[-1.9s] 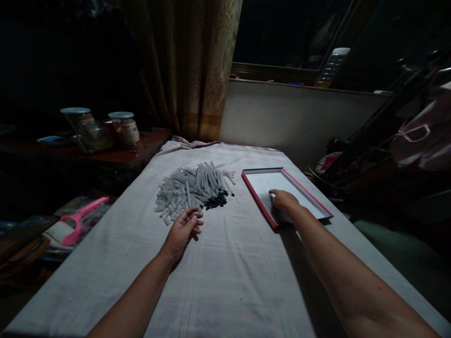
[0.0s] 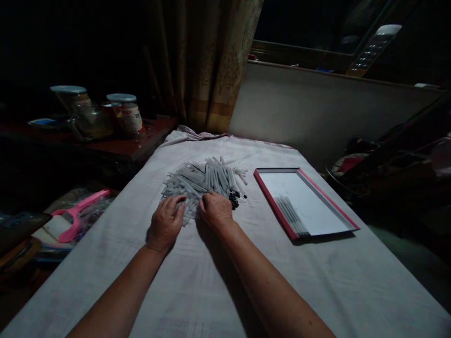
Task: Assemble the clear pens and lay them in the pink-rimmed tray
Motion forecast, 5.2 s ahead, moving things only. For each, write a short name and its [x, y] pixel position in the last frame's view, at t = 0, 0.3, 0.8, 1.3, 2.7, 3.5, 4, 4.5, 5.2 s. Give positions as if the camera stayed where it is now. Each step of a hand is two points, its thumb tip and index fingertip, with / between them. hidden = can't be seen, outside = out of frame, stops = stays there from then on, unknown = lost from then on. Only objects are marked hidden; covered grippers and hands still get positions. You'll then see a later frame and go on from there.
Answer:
clear pen barrel: [193, 196] [205, 213] [209, 215] [210, 213] [211, 214] [211, 213] [211, 213] [215, 217] [217, 219]
left hand: [184, 204]/[187, 197] [200, 216]/[203, 211] [204, 221]/[208, 214] [201, 219]/[209, 208] [205, 221]/[208, 213] [205, 222]/[209, 214] [204, 222]/[210, 213] [207, 224]/[213, 217] [208, 226]/[215, 219]
right hand: [201, 201]/[204, 204] [218, 213]/[215, 209] [247, 196]/[244, 196] [275, 174]/[273, 176] [248, 199]/[246, 199] [227, 211]/[221, 206] [223, 208]/[220, 208] [230, 216]/[225, 216] [231, 221]/[228, 220]

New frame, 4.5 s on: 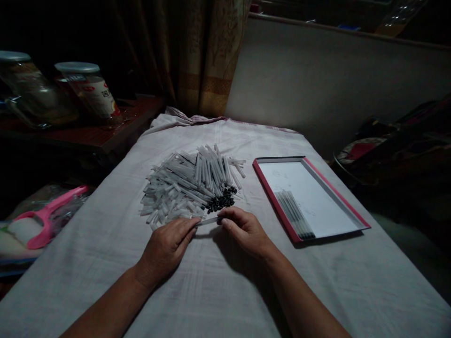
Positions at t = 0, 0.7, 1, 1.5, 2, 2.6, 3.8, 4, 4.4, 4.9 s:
clear pen barrel: [204, 222] [207, 224] [208, 224] [207, 225] [208, 224] [208, 227] [224, 216] [223, 217] [219, 222] [212, 227]
left hand: [194, 231]/[202, 221] [196, 233]/[204, 223] [196, 232]/[203, 223] [196, 232]/[203, 223] [196, 233]/[204, 224] [196, 234]/[205, 225] [176, 217]/[177, 211] [179, 218]/[182, 212] [187, 216]/[187, 210] [189, 219]/[187, 216]
right hand: [222, 221]/[217, 219] [223, 225]/[220, 224] [223, 225]/[220, 222] [223, 225]/[220, 224] [224, 224]/[222, 227] [223, 223]/[224, 234] [236, 224]/[230, 221] [237, 226]/[230, 222] [240, 231]/[233, 228] [234, 233]/[227, 231]

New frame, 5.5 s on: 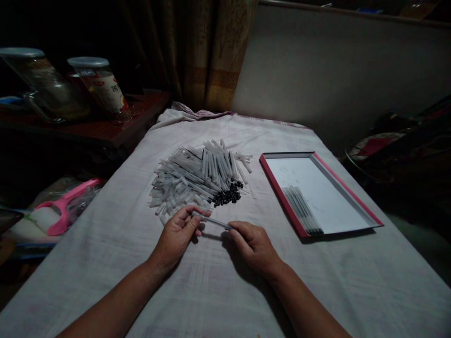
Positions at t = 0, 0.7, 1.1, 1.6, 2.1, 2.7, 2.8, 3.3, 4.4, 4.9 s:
clear pen barrel: [214, 222] [222, 210] [315, 195] [309, 202] [304, 205] hidden hidden hidden hidden hidden
clear pen barrel: hidden hidden hidden [247, 173] [247, 173] [247, 173] [247, 173] [249, 178] [211, 214] [214, 216]
thin black ink refill: hidden hidden hidden hidden hidden hidden hidden hidden [244, 192] [253, 207]
left hand: [205, 215]/[201, 214] [204, 210]/[200, 200] [209, 215]/[205, 203] [210, 216]/[206, 206] [210, 217]/[206, 207] [207, 216]/[207, 209] stops
right hand: [230, 231]/[223, 235] [237, 222]/[228, 217] [320, 201]/[316, 198] [311, 203]/[309, 199] [313, 207]/[307, 204] [271, 192]/[264, 188] [256, 189]/[252, 185] [259, 183]/[256, 184] [252, 192]/[250, 192] [292, 196]/[290, 199]

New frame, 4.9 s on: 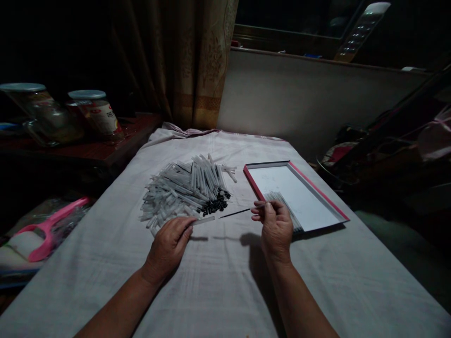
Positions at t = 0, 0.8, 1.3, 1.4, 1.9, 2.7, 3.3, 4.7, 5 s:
clear pen barrel: [200, 222] [200, 221] [200, 223] [200, 223] [203, 224] [204, 226] [207, 226] [205, 230] [205, 230]
thin black ink refill: [236, 212] [234, 211] [230, 214] [227, 216] hidden hidden hidden hidden hidden
left hand: [190, 228]/[196, 220] [191, 228]/[196, 221] [192, 229]/[197, 221] [192, 229]/[196, 222] [196, 233]/[199, 226] [196, 233]/[199, 227] [197, 236]/[201, 230] stops
right hand: [266, 200]/[266, 203] [264, 201]/[264, 205] [259, 202]/[259, 205] [256, 202]/[256, 206] [226, 219]/[219, 214] [224, 221]/[223, 218] [222, 229]/[215, 227] [223, 233]/[220, 232] [224, 232]/[220, 233]

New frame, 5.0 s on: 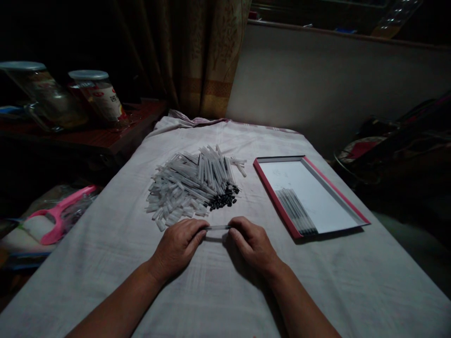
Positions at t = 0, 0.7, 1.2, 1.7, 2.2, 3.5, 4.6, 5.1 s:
clear pen barrel: [215, 227] [217, 229] [219, 226] [225, 215] [232, 213] [218, 234] [303, 204] [303, 205]
left hand: [204, 232]/[209, 227] [205, 233]/[209, 228] [205, 231]/[209, 225] [200, 221]/[203, 214] [201, 213]/[201, 209] [206, 238]/[205, 236] [205, 225]/[204, 214] [205, 224]/[204, 215]
right hand: [232, 229]/[228, 229] [231, 229]/[229, 238] [231, 227]/[231, 238] [242, 219]/[240, 221] [252, 216]/[247, 214] [235, 236]/[226, 237] [307, 209]/[306, 208] [312, 208]/[308, 209]

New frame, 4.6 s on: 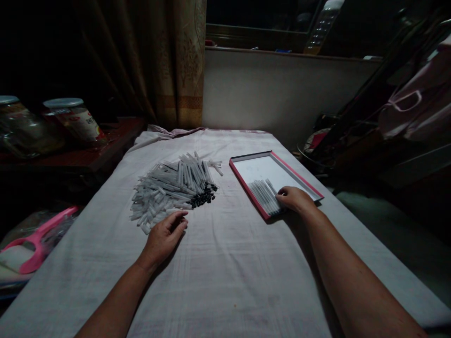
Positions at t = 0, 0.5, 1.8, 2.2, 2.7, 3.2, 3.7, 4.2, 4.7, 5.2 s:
clear pen barrel: hidden hidden [214, 175] [214, 175] [197, 197] [179, 203] [178, 207] [179, 206] stops
thin black ink refill: hidden hidden hidden hidden hidden hidden hidden [216, 171] [203, 187] [195, 195]
left hand: [186, 223]/[186, 215] [186, 222]/[186, 216] [185, 221]/[188, 216] [185, 222]/[189, 216] [174, 217]/[173, 203] [173, 215]/[176, 208] stops
right hand: [276, 196]/[277, 196] [280, 195]/[278, 196] [228, 177]/[224, 174] [220, 179]/[220, 179] [204, 189]/[205, 191] [203, 172]/[201, 174] [205, 174]/[208, 172] [213, 177]/[209, 172] [213, 173]/[211, 183] [198, 199]/[193, 189]

